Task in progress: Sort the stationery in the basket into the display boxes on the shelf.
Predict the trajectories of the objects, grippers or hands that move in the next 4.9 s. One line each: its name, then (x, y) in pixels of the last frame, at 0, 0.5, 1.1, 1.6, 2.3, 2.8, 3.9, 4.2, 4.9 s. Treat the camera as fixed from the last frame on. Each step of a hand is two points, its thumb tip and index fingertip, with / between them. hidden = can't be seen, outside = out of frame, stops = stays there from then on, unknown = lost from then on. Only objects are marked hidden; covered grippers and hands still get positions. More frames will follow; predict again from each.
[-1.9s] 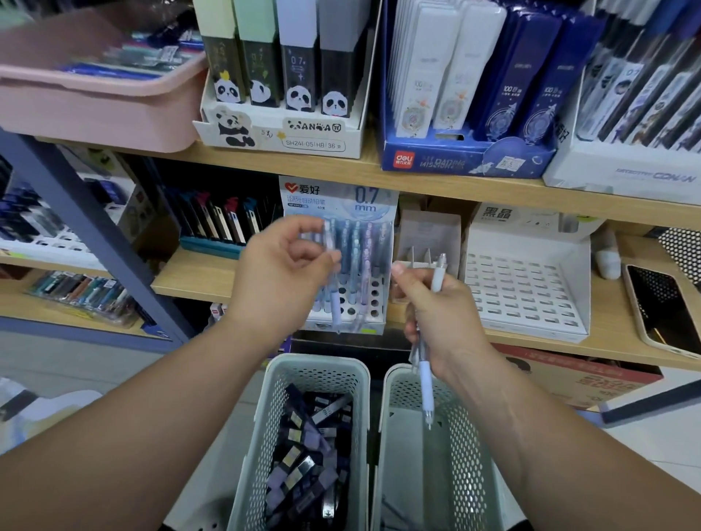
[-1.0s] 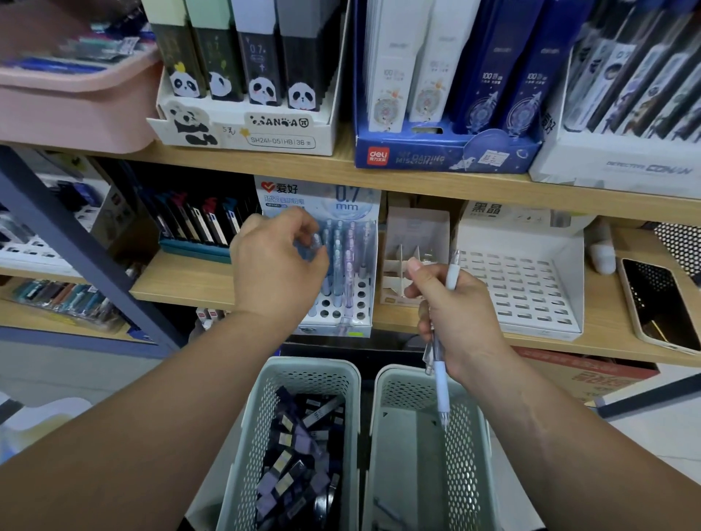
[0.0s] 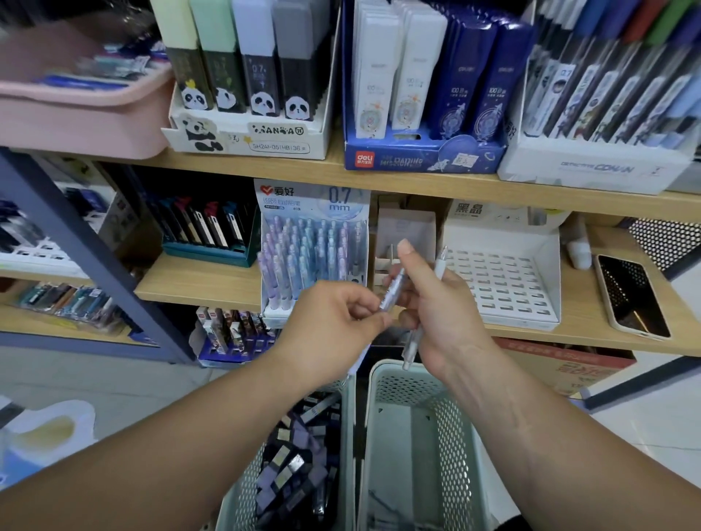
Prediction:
light blue mechanical pencil: (386, 307) (352, 337) (302, 262) (311, 244) hidden hidden hidden hidden hidden
white mechanical pencil: (425, 307) (403, 313) (410, 317) (429, 308) (438, 307) (436, 306) (412, 282) (362, 272) (382, 280)
left hand: (389, 315)/(385, 318) (369, 316)/(361, 312) (301, 240)/(289, 222) (320, 242)/(311, 218) (321, 241)/(313, 221) (319, 240)/(310, 224) (371, 302)/(376, 322) (329, 266)/(338, 268) (292, 240)/(291, 232)
right hand: (395, 247)/(395, 271) (347, 290)/(353, 285) (395, 263)/(373, 280) (403, 259)/(394, 263) (413, 253)/(407, 257) (409, 255)/(405, 259) (432, 243)/(401, 253) (389, 269)/(403, 280) (376, 266)/(386, 223)

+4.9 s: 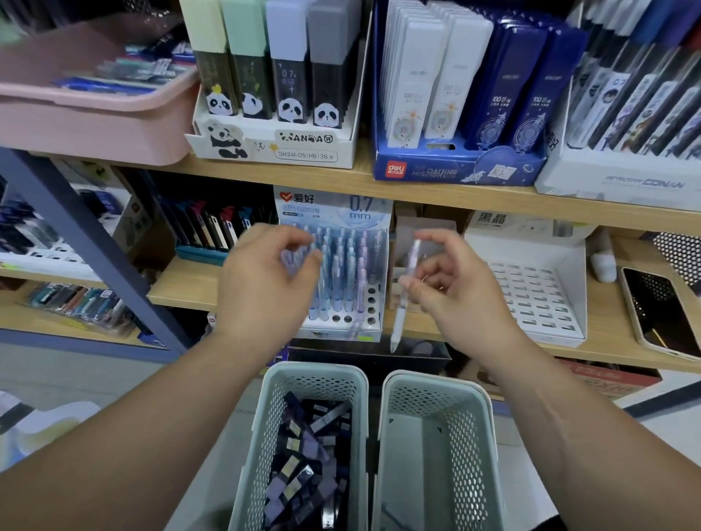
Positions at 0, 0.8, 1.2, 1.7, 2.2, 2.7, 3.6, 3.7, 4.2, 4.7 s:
white mechanical pencil: (405, 293) (382, 264) (375, 267) hidden hidden hidden hidden hidden hidden hidden
bunch of pastel mechanical pencils: hidden hidden hidden outside outside outside outside outside (436, 479) (474, 435)
left hand: (313, 251)/(313, 241) (315, 287)/(290, 231) (320, 293)/(291, 230) (353, 356)/(337, 359) (378, 478)/(353, 482) (374, 499)/(348, 516) (376, 501)/(350, 518) (377, 501)/(351, 517) (381, 488)/(358, 485) (429, 412)/(426, 419)
right hand: (399, 278)/(412, 234) (383, 261)/(385, 237) (377, 264)/(374, 233) (445, 342)/(442, 309) (415, 505)/(418, 479) outside outside outside (420, 472)/(421, 485) (434, 391)/(429, 391)

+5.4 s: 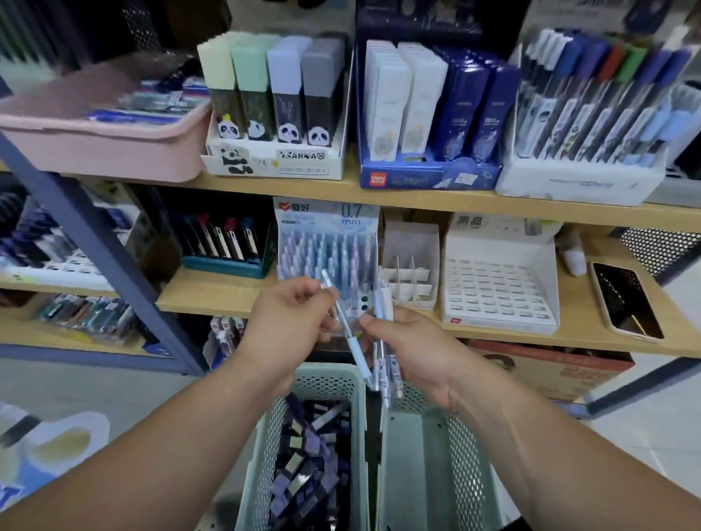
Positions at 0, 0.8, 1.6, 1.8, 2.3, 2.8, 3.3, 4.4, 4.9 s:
bunch of pastel mechanical pencils: (386, 339) (401, 305) (408, 302) (405, 300) (404, 290) (421, 302) (414, 316) (427, 308) (405, 316)
light blue mechanical pencil: (346, 328) (328, 279) (341, 285) (343, 284) (344, 287) hidden hidden hidden hidden
light blue mechanical pencil: hidden hidden hidden hidden hidden (381, 295) (308, 275) (334, 284) hidden
left hand: (333, 289)/(336, 300) (330, 270)/(326, 284) (352, 281)/(341, 261) (342, 281)/(340, 255) (384, 328)/(381, 331) (352, 313)/(361, 319) (284, 253)/(287, 263) (335, 270)/(330, 266) (384, 282)/(378, 285)
right hand: (361, 316)/(352, 324) (385, 288)/(378, 300) (384, 291)/(362, 295) (383, 289)/(356, 288) (389, 267)/(363, 267) (406, 266)/(384, 275) (397, 279)/(378, 300) (416, 276)/(389, 291) (381, 292)/(374, 302)

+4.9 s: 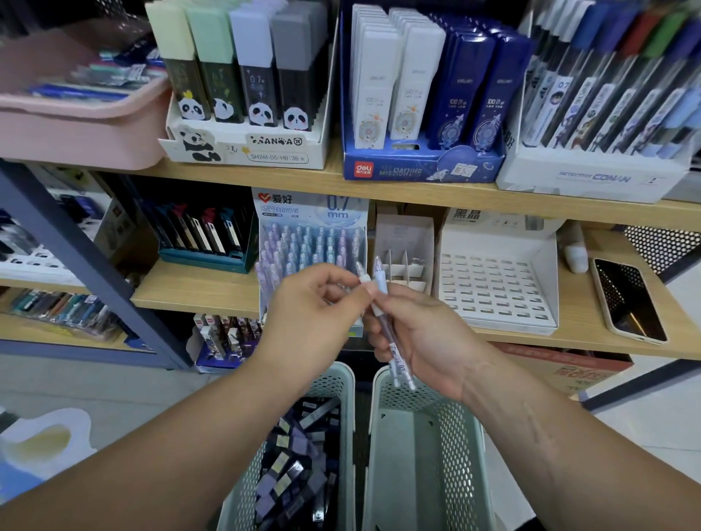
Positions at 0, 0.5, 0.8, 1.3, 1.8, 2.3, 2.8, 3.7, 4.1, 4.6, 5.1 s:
white mechanical pencil: (379, 317) (337, 287) (362, 300) (382, 269) (379, 267) (362, 270) (354, 270) hidden hidden hidden hidden
light blue mechanical pencil: hidden (409, 316) (428, 307) (446, 251) (429, 249) (396, 251) (379, 261) (363, 295) (361, 290) (365, 274) (355, 282)
left hand: (370, 284)/(364, 288) (300, 275)/(301, 275) (328, 323)/(328, 312) (290, 280)/(269, 239) (310, 312)/(278, 237) (312, 315)/(276, 236) (310, 324)/(275, 236) (317, 287)/(316, 292) (310, 308)/(308, 304) (292, 290)/(272, 239) (296, 301)/(272, 239)
right hand: (368, 294)/(360, 305) (373, 296)/(377, 302) (397, 284)/(395, 277) (416, 242)/(419, 236) (397, 242)/(403, 240) (373, 248)/(381, 254) (349, 258)/(361, 261) (398, 290)/(398, 286) (393, 270)/(395, 254) (377, 255)/(388, 247) (354, 278)/(357, 263)

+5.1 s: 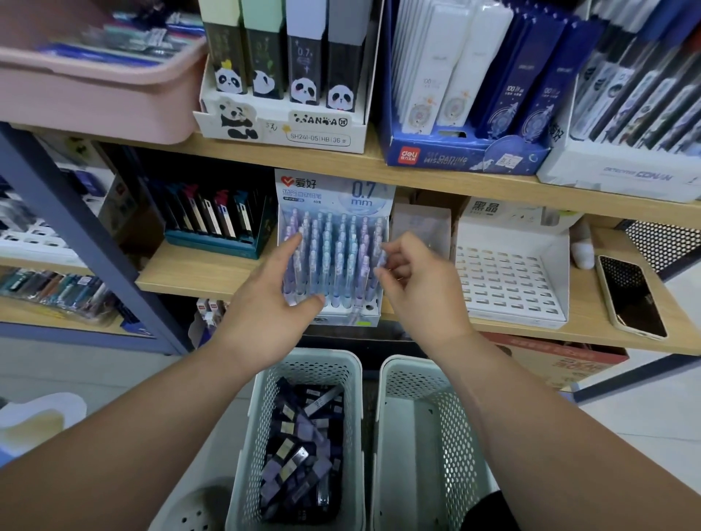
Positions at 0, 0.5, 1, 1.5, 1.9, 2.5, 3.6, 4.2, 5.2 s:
blue 0.7 mm pencil display box: (333, 247) (333, 247) (329, 246) (317, 239) (318, 239) (321, 290) stops
translucent divided display box: (421, 239) (421, 239) (421, 239) (418, 245) (400, 255) (396, 278) stops
pale green plastic basket: (433, 451) (433, 451) (433, 451) (433, 451) (433, 451) (431, 462) (428, 434) stops
bunch of purple and yellow lead cases: hidden hidden hidden hidden hidden hidden (293, 420) (274, 432) (212, 448)
left hand: (322, 289)/(298, 225) (315, 282)/(260, 219) (305, 295)/(283, 244) (288, 292)/(273, 248) (293, 303)/(280, 256) (246, 439)/(235, 403) (244, 478)/(241, 468) (272, 447)/(270, 427) (219, 468)/(213, 473)
right hand: (378, 267)/(382, 252) (378, 265)/(375, 246) (369, 284)/(373, 270) (391, 285)/(399, 263) (370, 315)/(377, 287) (377, 406)/(378, 402) (293, 430)/(301, 427) (271, 443)/(271, 435) (303, 474)/(312, 462)

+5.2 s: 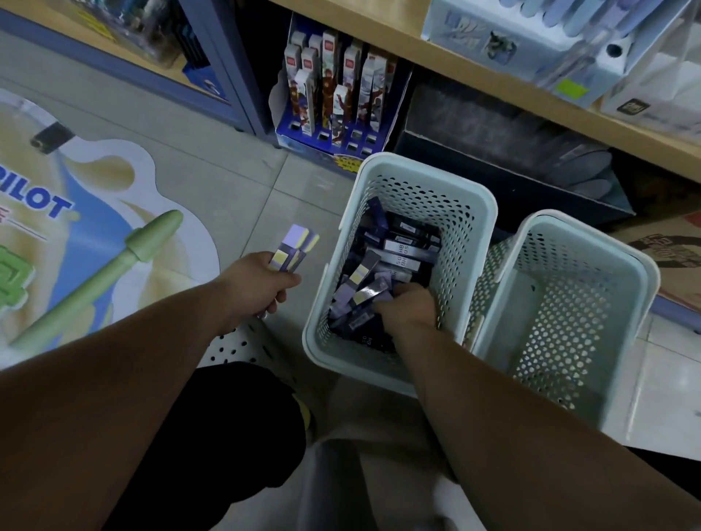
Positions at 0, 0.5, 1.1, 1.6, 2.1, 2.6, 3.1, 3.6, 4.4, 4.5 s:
bunch of purple and yellow lead cases: (291, 252) (294, 253) (292, 251) (308, 247) (310, 247) (312, 247) (312, 247) (310, 228) hidden hidden
bunch of purple lead cases: (370, 296) (376, 280) (360, 266) (356, 267) (352, 271) (368, 281) (375, 314) (393, 286) hidden hidden
left hand: (297, 274)/(291, 278) (300, 276)/(294, 278) (300, 273)/(294, 277) (325, 262)/(324, 267) (326, 265)/(326, 268) (327, 264)/(325, 265) (324, 263)/(321, 270) (320, 246)/(313, 255) outside unknown
right hand: (377, 305)/(388, 297) (372, 282)/(375, 280) (346, 268)/(352, 269) (337, 271)/(344, 264) (337, 266)/(331, 262) (352, 271)/(350, 272) (339, 314)/(364, 320) (365, 293)/(378, 283) unknown

